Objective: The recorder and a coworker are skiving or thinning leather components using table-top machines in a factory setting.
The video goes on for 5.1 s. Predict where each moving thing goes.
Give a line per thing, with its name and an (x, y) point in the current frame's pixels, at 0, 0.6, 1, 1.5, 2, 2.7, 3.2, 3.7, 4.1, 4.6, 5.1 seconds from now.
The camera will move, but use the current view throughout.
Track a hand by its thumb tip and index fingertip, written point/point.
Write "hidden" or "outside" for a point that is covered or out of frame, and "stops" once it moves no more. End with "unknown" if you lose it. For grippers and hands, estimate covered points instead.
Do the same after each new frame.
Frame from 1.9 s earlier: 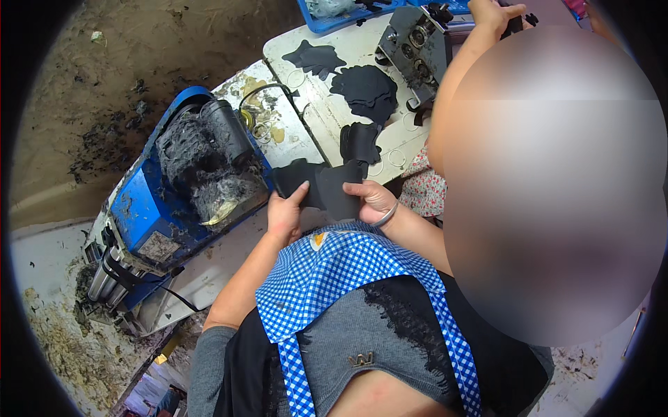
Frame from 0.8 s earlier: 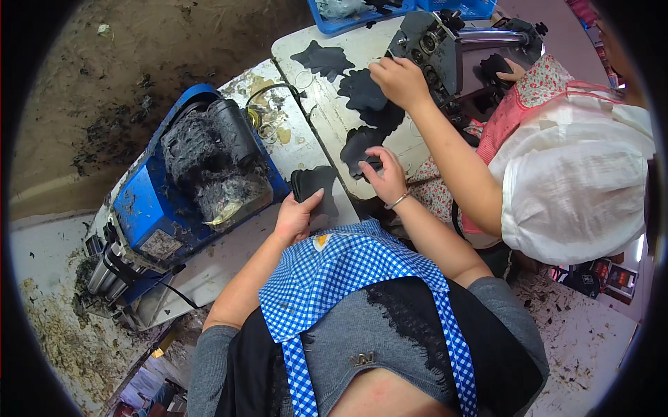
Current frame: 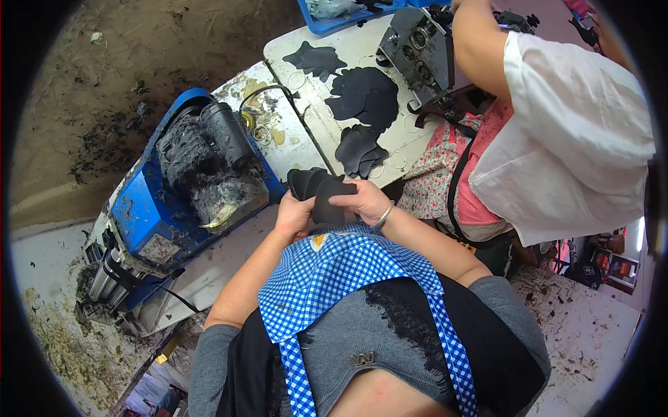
black leather piece: (334, 201) (344, 191) (335, 199) (357, 148) hidden hidden hidden hidden hidden hidden hidden
black leather piece: hidden hidden hidden hidden (348, 175) (340, 194) (336, 193) hidden hidden hidden hidden
right hand: (334, 203)/(330, 193) (349, 184)/(346, 178) (333, 194)/(331, 181) (369, 151)/(373, 143) (348, 171)/(344, 167) (351, 190)/(336, 176) (340, 181)/(335, 175) (330, 197)/(332, 184) (331, 189)/(331, 183) stops

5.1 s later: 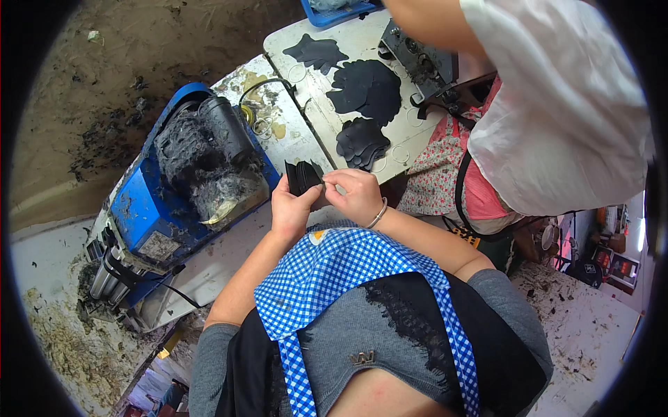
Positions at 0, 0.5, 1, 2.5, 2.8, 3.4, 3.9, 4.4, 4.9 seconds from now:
stack of black leather pieces: (305, 178) (312, 184) (314, 181) (310, 180) (307, 173) (312, 177) (311, 178) (301, 170) (303, 164)
bunch of black leather cutouts: hidden (355, 145) (351, 165) (345, 185) (357, 179) (344, 178) (354, 172) (356, 173) (376, 168)
left hand: (320, 186)/(313, 174) (305, 194)/(306, 176) (318, 184)/(317, 171) (325, 181)/(317, 171) (317, 176)/(315, 167) (320, 175)/(323, 170) (314, 171)/(316, 169) (316, 170)/(316, 169) (302, 152)/(311, 164)
right hand: (331, 184)/(330, 180) (368, 130)/(368, 127) (352, 158)/(353, 159) (353, 181)/(349, 168) (360, 176)/(351, 168) (342, 180)/(337, 174) (355, 168)/(357, 148) (354, 171)/(349, 162) (378, 161)/(372, 148)

